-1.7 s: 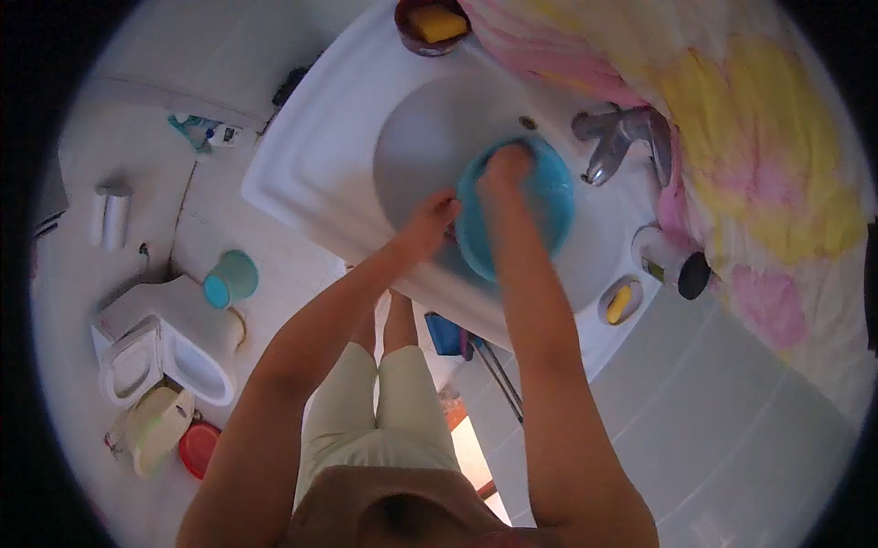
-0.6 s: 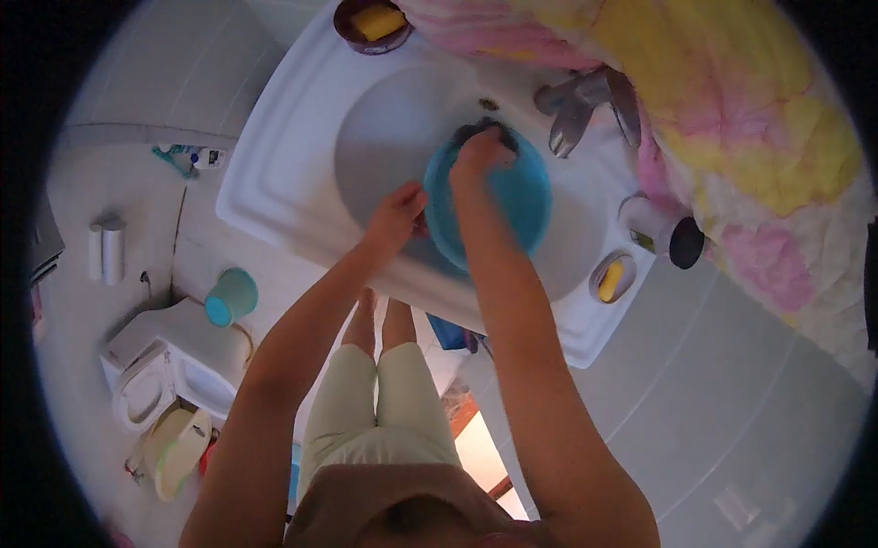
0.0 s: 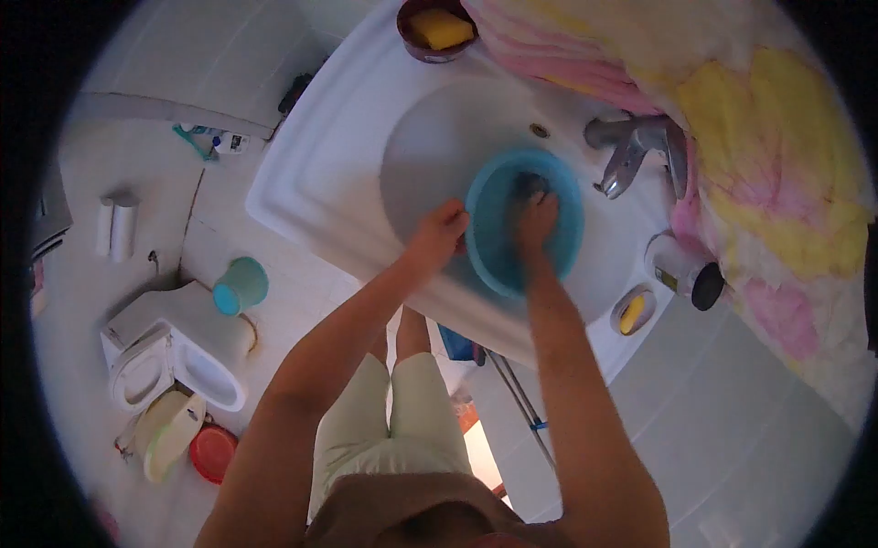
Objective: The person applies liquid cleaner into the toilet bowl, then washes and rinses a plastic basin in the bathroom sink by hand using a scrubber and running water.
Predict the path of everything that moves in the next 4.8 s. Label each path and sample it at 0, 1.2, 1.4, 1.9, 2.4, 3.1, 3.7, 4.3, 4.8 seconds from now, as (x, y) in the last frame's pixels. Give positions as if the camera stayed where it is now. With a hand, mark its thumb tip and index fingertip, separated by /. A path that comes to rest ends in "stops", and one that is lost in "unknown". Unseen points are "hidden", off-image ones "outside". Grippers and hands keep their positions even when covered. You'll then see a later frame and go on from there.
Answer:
dark mesh scrubber: (531, 189) (516, 172) (478, 236) (527, 172) (548, 175) (552, 170) (533, 187) (486, 259) (545, 183)
right hand: (524, 200)/(540, 190) (490, 170)/(515, 172) (468, 235)/(469, 222) (529, 160)/(516, 156) (554, 210)/(538, 195) (538, 159)/(536, 167) (524, 186)/(536, 180) (492, 248)/(484, 240) (539, 171)/(544, 170)

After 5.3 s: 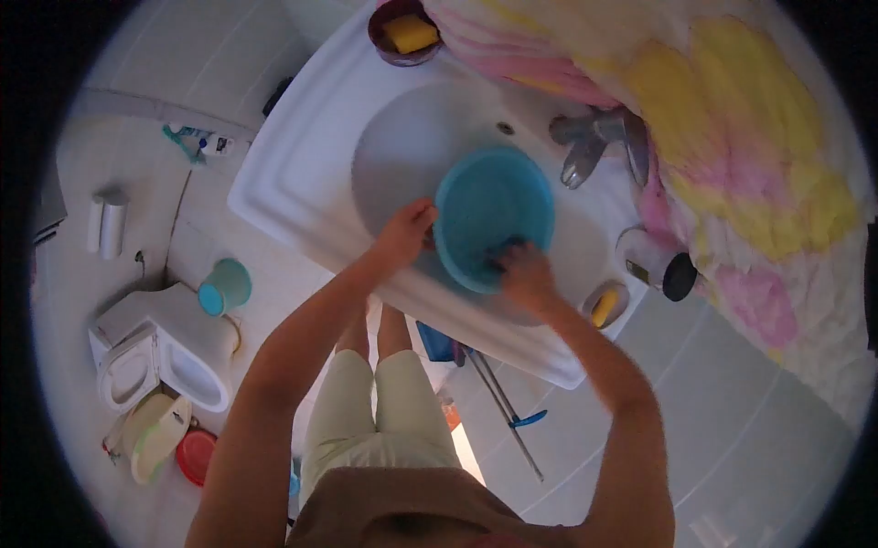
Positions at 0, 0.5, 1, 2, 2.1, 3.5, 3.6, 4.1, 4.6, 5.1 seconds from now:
small blue plastic basin: (495, 219) (507, 228) (499, 224) (508, 219) (498, 218) (496, 240) (509, 256) (581, 281) (559, 261) (571, 246)
dark mesh scrubber: (509, 252) (480, 268) (490, 263) (572, 252) (572, 252) (560, 221) (584, 208) (595, 220) (653, 193) (550, 200)
left hand: (436, 208)/(441, 213) (446, 212)/(448, 223) (438, 212)/(441, 221) (455, 199)/(454, 182) (486, 227)/(491, 208) (476, 241)/(509, 216) (494, 233)/(528, 197) (592, 180)/(572, 194) (660, 155)/(659, 164) (543, 206)/(540, 200)
right hand: (503, 263)/(498, 251) (474, 263)/(478, 249) (493, 256)/(493, 251) (528, 253)/(542, 242) (542, 249)/(550, 246) (537, 257)/(551, 245) (546, 274)/(552, 261) (610, 277)/(605, 294) (580, 236)/(576, 243) (564, 235)/(565, 241)

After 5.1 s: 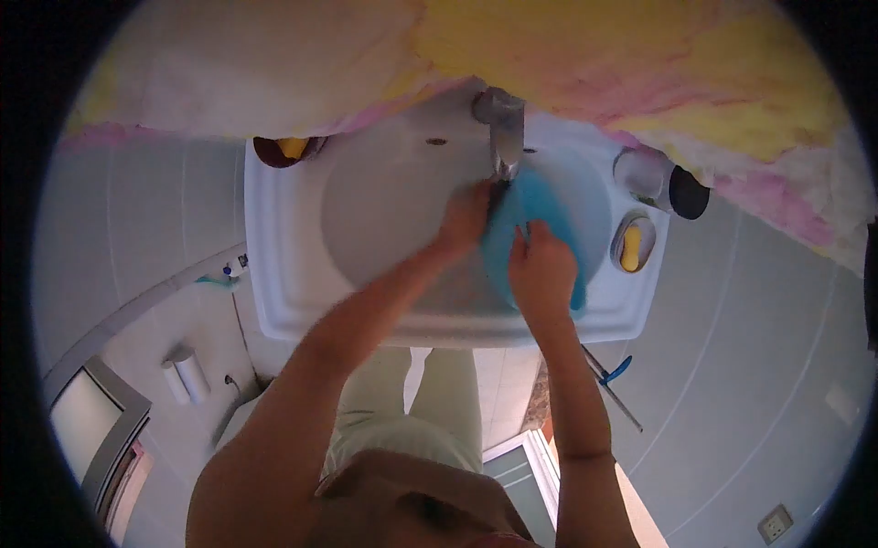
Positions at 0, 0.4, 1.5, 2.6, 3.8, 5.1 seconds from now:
small blue plastic basin: (532, 240) (534, 242) (537, 232) (519, 229) (536, 223) (523, 216)
dark mesh scrubber: (495, 199) (494, 196) (507, 205) (480, 211) (485, 221) (494, 191)
left hand: (500, 202)/(499, 193) (503, 193)/(507, 189) (505, 199)/(504, 196) (494, 188)/(513, 200) (483, 221)/(490, 217) (488, 192)/(497, 186)
right hand: (518, 234)/(525, 237) (523, 250)/(531, 248) (539, 250)/(545, 255) (543, 232)/(544, 241) (515, 232)/(522, 238) (525, 227)/(529, 237)

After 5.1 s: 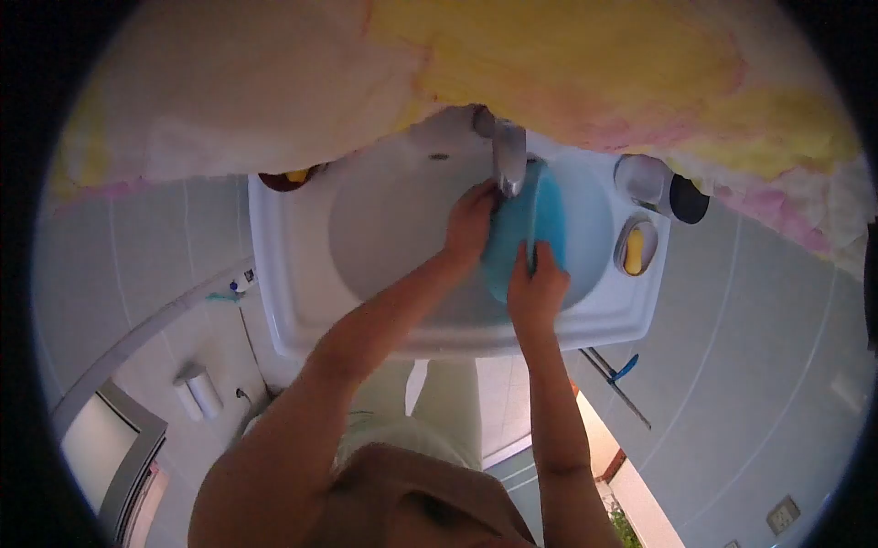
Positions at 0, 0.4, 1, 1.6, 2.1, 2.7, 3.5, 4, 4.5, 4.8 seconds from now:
small blue plastic basin: (525, 234) (528, 255) (520, 254) (606, 311) (599, 355) (331, 501) (244, 531) (245, 520) hidden hidden
dark mesh scrubber: (495, 204) (478, 224) (478, 222) (470, 210) (464, 201) stops
oval yellow soap bar: (634, 249) (634, 249) (634, 249) (634, 249) (634, 249) (634, 249) (634, 249) (634, 249) (634, 249) (624, 219)
oval soap dish: (637, 245) (637, 245) (637, 245) (637, 245) (637, 245) (637, 245) (637, 245) (637, 245) (637, 245) (633, 219)
chrome faucet lever: hidden hidden hidden hidden (538, 135) (530, 107) stops
left hand: (490, 210)/(499, 202) (505, 205)/(513, 218) (480, 208)/(494, 214) (542, 230)/(551, 180) (570, 231)/(577, 167) (343, 487)/(332, 459) (249, 530)/(250, 525) (247, 488)/(250, 491) (517, 334)/(518, 309) (619, 219)/(610, 194)
right hand: (528, 245)/(532, 254) (557, 266)/(557, 280) (528, 260)/(533, 270) (618, 300)/(614, 305) (616, 332)/(616, 328) (376, 493)/(364, 486) (288, 498)/(278, 491) (374, 465)/(369, 453) (604, 296)/(637, 281) (653, 237)/(652, 228)

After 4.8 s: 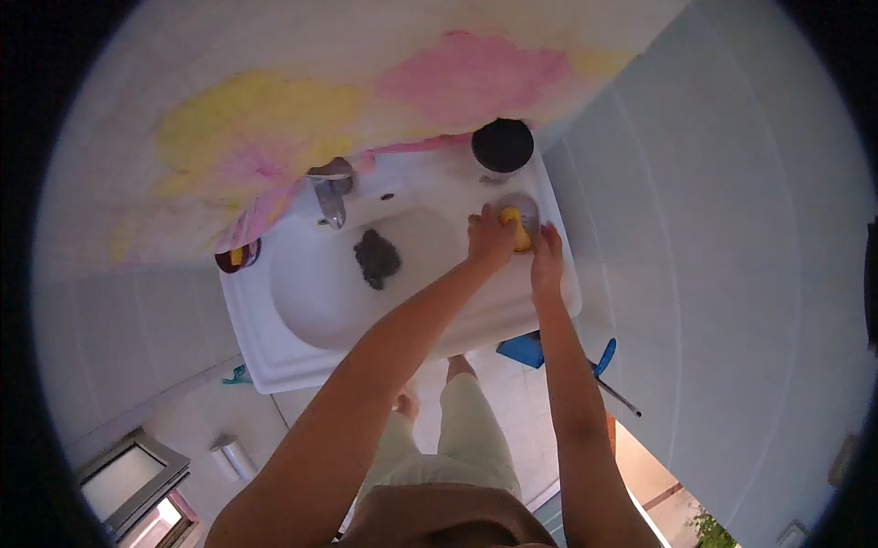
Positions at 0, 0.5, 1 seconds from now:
oval yellow soap bar: (516, 227) (419, 277) (260, 314)
oval soap dish: (519, 223) (437, 284) (362, 289)
left hand: (508, 230)/(491, 210) (426, 286)/(416, 266) (269, 314)/(258, 301)
right hand: (541, 233)/(548, 225) (432, 268)/(440, 259) (349, 287)/(363, 259)

